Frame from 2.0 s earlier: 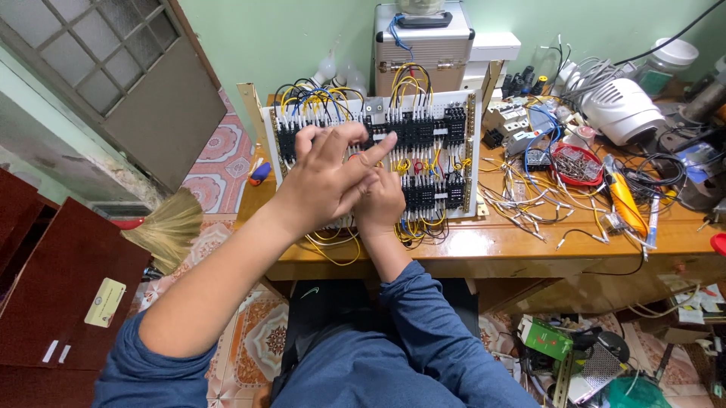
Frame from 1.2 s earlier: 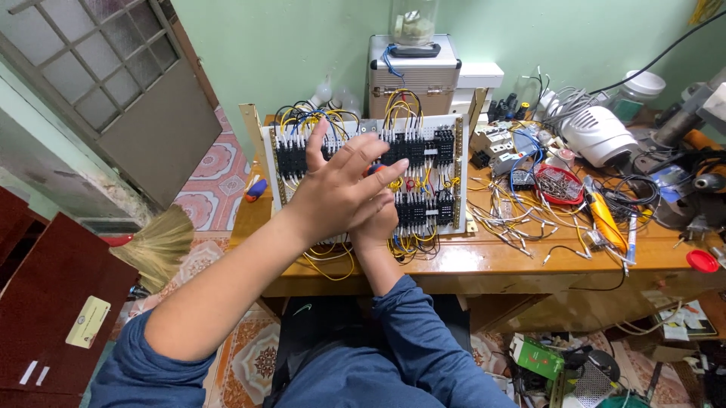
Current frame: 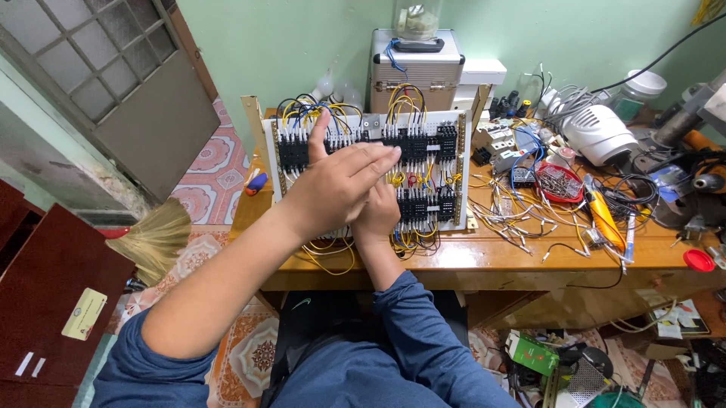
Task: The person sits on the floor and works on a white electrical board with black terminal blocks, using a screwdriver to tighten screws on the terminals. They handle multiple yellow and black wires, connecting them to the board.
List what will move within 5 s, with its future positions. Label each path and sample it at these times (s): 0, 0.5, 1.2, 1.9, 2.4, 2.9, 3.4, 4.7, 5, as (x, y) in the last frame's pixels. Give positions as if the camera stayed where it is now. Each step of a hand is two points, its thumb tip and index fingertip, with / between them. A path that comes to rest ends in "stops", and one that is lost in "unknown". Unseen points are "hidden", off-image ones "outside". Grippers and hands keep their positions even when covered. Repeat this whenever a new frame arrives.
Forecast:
orange and blue screwdriver: hidden hidden hidden (367, 169) (368, 174) (372, 175) (373, 178) hidden (350, 167)
left hand: (376, 176)/(399, 159) (383, 188)/(399, 163) (371, 176)/(390, 163) (374, 182)/(387, 171) (379, 185)/(390, 174) (385, 191)/(393, 175) (382, 189)/(396, 178) (375, 181)/(396, 173) (338, 183)/(340, 167)

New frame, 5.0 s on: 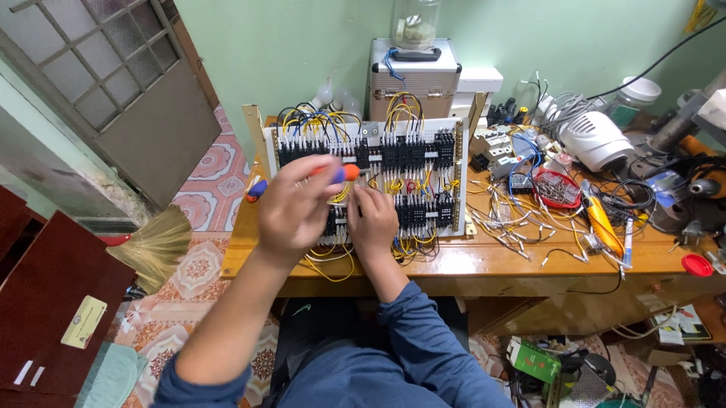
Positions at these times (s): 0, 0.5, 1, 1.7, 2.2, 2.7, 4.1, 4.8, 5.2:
orange and blue screwdriver: (345, 173) (217, 213) (230, 219) (223, 228) (232, 226) (241, 222) (243, 212) (343, 254) (344, 260)
short black wire with white ends: hidden hidden hidden hidden hidden hidden (492, 195) (360, 277) (355, 297)
left hand: (333, 189)/(335, 173) (208, 244)/(216, 240) (233, 239)/(237, 218) (224, 250)/(227, 238) (232, 248)/(235, 234) (241, 242)/(242, 222) (244, 237)/(227, 217) (343, 283)/(349, 276) (342, 285)/(348, 285)
right hand: (351, 196)/(353, 192) (346, 204)/(348, 197) (430, 239)/(431, 228) (489, 230)/(495, 218) (498, 211)/(502, 203) (514, 210)/(519, 208) (499, 194)/(498, 194) (374, 280)/(375, 282) (365, 303)/(366, 302)

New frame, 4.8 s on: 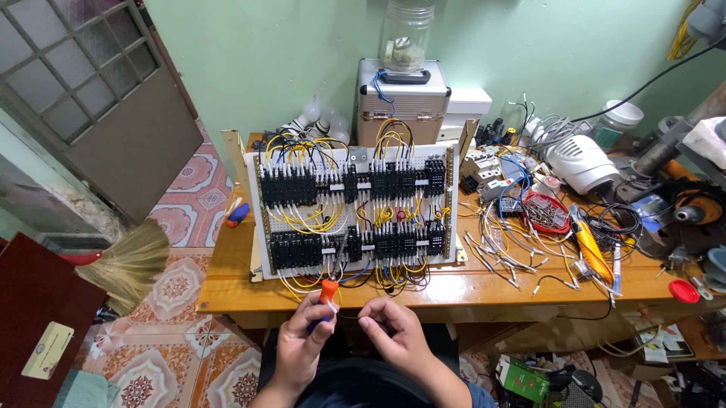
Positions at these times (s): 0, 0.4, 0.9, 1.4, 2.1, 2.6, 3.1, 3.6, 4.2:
orange and blue screwdriver: (329, 291) (330, 298) (349, 304) (291, 262) (265, 238) hidden hidden hidden hidden
short black wire with white ends: (347, 316) (342, 339) (354, 332) (338, 290) (304, 216) (314, 223) (311, 223) (315, 226) (317, 226)
left hand: (329, 324)/(336, 314) (328, 326)/(335, 325) (350, 331)/(355, 332) (296, 288)/(300, 270) (267, 245)/(261, 239) (295, 224)/(298, 210) (291, 230)/(298, 195) (291, 231)/(301, 188) (300, 224)/(307, 163)
right hand: (362, 320)/(363, 322) (352, 347)/(354, 345) (355, 344)/(357, 323) (351, 300)/(349, 290) (303, 219)/(306, 221) (306, 218)/(306, 215) (306, 224)/(306, 218) (317, 222)/(308, 214) (312, 224)/(311, 215)

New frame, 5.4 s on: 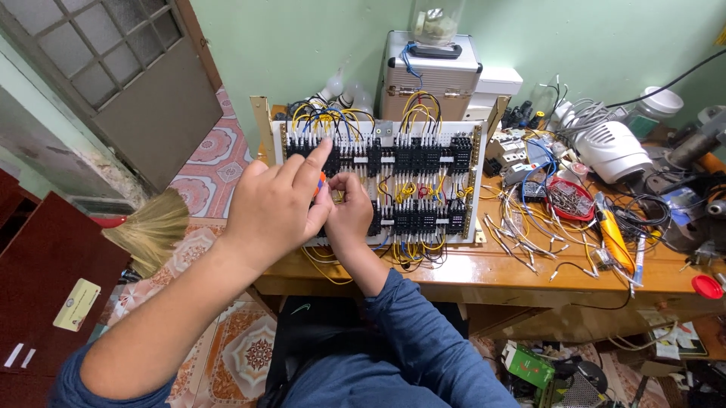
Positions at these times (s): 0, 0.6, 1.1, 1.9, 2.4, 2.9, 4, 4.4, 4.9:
left hand: (322, 186)/(332, 140) (321, 187)/(340, 149) (320, 191)/(340, 159) (313, 180)/(319, 149) (313, 179)/(316, 149) (313, 182)/(317, 151) (315, 187)/(318, 154) (315, 188)/(318, 155) (316, 187)/(317, 148)

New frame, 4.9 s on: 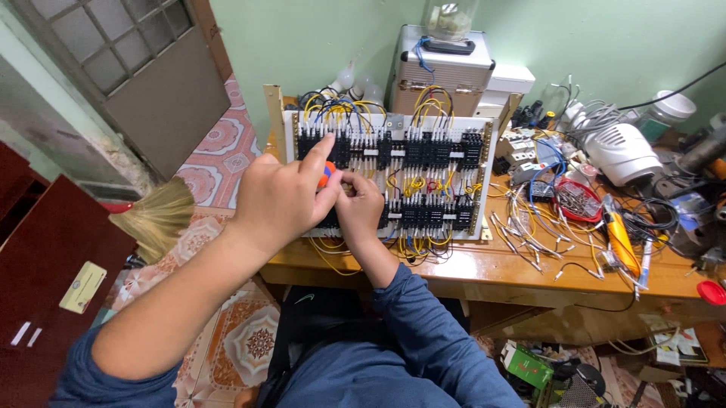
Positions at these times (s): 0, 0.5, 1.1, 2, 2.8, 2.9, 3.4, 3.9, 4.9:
left hand: (329, 175)/(331, 136) (331, 171)/(326, 126) (329, 171)/(326, 128) (343, 181)/(356, 145) (332, 185)/(349, 164) (333, 186)/(343, 173) (336, 195)/(343, 190) (327, 193)/(345, 186) (332, 188)/(344, 170)

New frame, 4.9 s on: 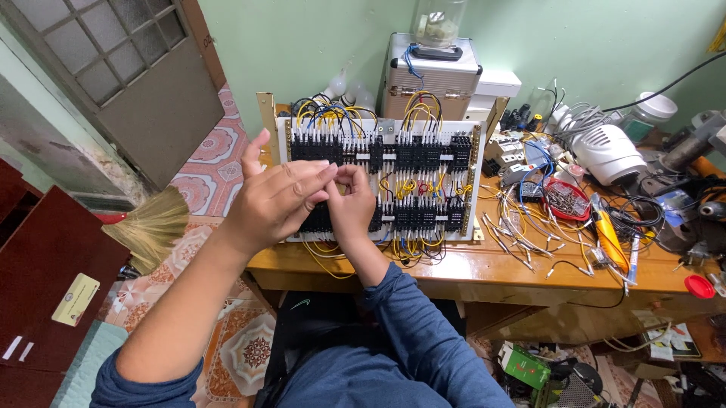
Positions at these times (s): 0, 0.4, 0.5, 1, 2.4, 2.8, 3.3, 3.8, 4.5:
orange and blue screwdriver: (325, 183) (324, 185) (324, 183) (325, 203) hidden (385, 177) (384, 185) (381, 178) (341, 196)
short black wire with white ends: (343, 187) (336, 195) (338, 202) (348, 227) (393, 208) (395, 204) (389, 206) (380, 199) (368, 189)
left hand: (325, 190)/(337, 171) (328, 186)/(334, 167) (326, 185)/(333, 165) (339, 209)/(338, 183) (394, 195)/(405, 158) (397, 194)/(416, 149) (396, 188)/(397, 135) (387, 183)/(388, 136) (332, 201)/(329, 158)
right hand: (329, 175)/(336, 173) (329, 193)/(331, 176) (332, 203)/(331, 186) (354, 244)/(353, 227) (385, 200)/(380, 194) (381, 189)/(383, 185) (377, 192)/(374, 201) (375, 190)/(375, 200) (373, 193)/(371, 191)

